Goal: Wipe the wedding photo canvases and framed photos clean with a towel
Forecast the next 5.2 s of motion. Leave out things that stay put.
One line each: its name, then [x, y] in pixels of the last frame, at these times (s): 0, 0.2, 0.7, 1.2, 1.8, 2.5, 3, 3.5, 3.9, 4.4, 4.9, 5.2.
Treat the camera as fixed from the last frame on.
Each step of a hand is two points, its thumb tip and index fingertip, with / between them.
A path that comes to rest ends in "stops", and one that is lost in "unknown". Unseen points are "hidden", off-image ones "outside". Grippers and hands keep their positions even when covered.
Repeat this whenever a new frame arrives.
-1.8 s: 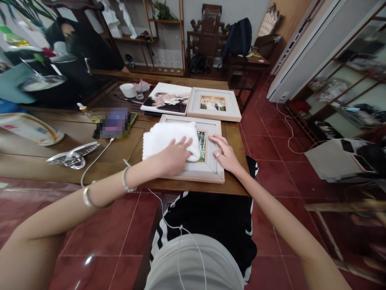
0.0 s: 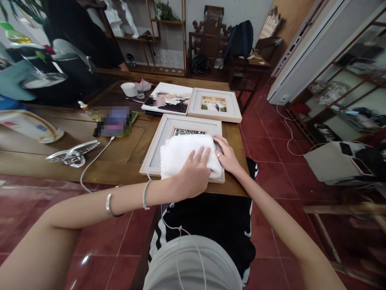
white folded towel: [189, 158] [184, 160] [151, 149] [200, 125] [158, 118] [163, 116] [149, 156] [158, 130] [160, 126] [151, 165] [166, 119] [157, 139]
left hand: [206, 175]/[204, 171] [198, 181]/[198, 176] [168, 152]/[166, 154] [210, 135]/[211, 134] [165, 131]/[171, 133] [169, 133]/[171, 134] [161, 169]/[165, 170] [171, 140]/[174, 139] [171, 139]/[173, 139] [167, 181]/[171, 179] [180, 132]/[180, 131] [170, 153]/[171, 152]

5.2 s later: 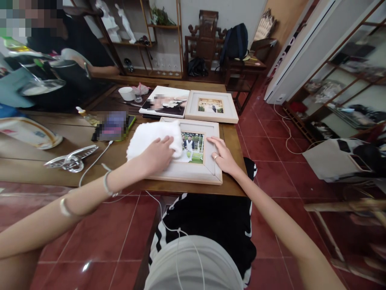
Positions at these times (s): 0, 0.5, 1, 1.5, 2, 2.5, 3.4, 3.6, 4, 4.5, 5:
white folded towel: [155, 142] [154, 165] [168, 126] [169, 171] [176, 121] [178, 167] [185, 135] [185, 151] [187, 157] [188, 143] [179, 169]
left hand: [169, 155]/[170, 154] [172, 177]/[174, 175] [182, 138]/[184, 136] [180, 193]/[185, 191] [186, 139]/[192, 136] [192, 189]/[194, 183] [200, 150]/[202, 146] [201, 167]/[201, 162] [202, 172]/[203, 168] [205, 159]/[208, 151] [195, 191]/[199, 186]
right hand: [214, 155]/[206, 139] [214, 154]/[206, 139] [213, 154]/[205, 139] [214, 155]/[205, 139] [213, 155]/[205, 139] [213, 155]/[205, 139] [212, 153]/[207, 135] [213, 148]/[206, 136] [214, 145]/[207, 136] [214, 142]/[207, 132] [209, 147]/[204, 135]

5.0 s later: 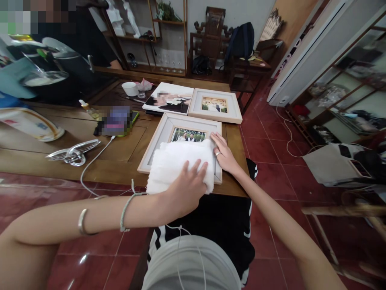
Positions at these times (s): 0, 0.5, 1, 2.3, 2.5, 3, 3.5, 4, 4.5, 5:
white folded towel: [181, 168] [133, 158] [146, 156] [132, 161] [144, 152] [159, 117] [140, 165] [166, 126] [179, 130] [162, 127]
left hand: [197, 190]/[200, 185] [147, 173]/[151, 175] [156, 174]/[160, 177] [149, 173]/[151, 176] [157, 167]/[158, 167] [171, 131]/[173, 130] [155, 173]/[156, 175] [183, 137]/[182, 137] [191, 145]/[192, 143] [176, 138]/[176, 138]

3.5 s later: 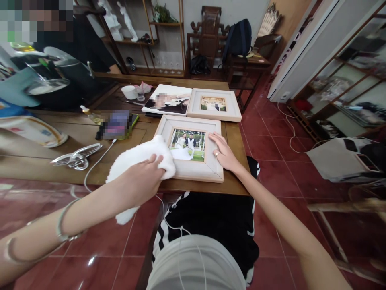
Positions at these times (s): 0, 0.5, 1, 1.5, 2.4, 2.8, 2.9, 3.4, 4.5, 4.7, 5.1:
white folded towel: [141, 168] [165, 127] [178, 131] [160, 129] [166, 127] [159, 134] [157, 146] [164, 123] [163, 126] [164, 125] [153, 166]
left hand: [156, 174]/[157, 177] [183, 138]/[181, 138] [191, 145]/[192, 143] [175, 140]/[176, 139] [175, 138]/[181, 139] [167, 146]/[171, 153] [162, 156]/[168, 161] [165, 134]/[173, 136] [178, 142]/[175, 138] [178, 140]/[177, 138] [170, 183]/[170, 185]

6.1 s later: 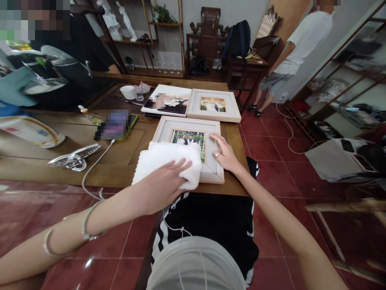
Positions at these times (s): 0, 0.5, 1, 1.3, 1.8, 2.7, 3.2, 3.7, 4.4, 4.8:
white folded towel: [167, 167] [162, 126] [173, 166] [176, 153] [174, 133] [184, 128] [186, 169] [186, 148] [191, 123] [153, 117]
left hand: [183, 183]/[183, 183] [177, 139]/[178, 136] [187, 184]/[190, 183] [191, 168]/[194, 165] [190, 147]/[191, 145] [197, 143]/[201, 138] [200, 190]/[203, 184] [200, 163]/[202, 159] [194, 134]/[201, 135] [158, 131]/[167, 135]

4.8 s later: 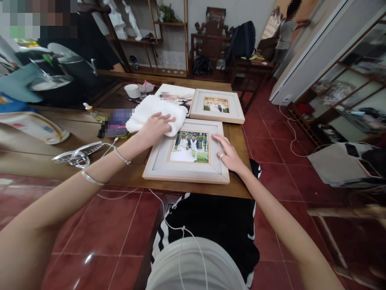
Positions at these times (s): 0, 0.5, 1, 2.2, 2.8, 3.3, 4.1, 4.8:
white folded towel: [157, 116] [158, 165] [164, 125] [165, 124] [168, 158] [171, 129] [181, 127] [187, 161]
left hand: [161, 130]/[170, 135] [168, 184]/[176, 183] [178, 137]/[178, 135] [178, 136]/[179, 135] [184, 173]/[187, 170] [185, 143]/[188, 142] [195, 141]/[198, 139] [199, 179]/[203, 176]

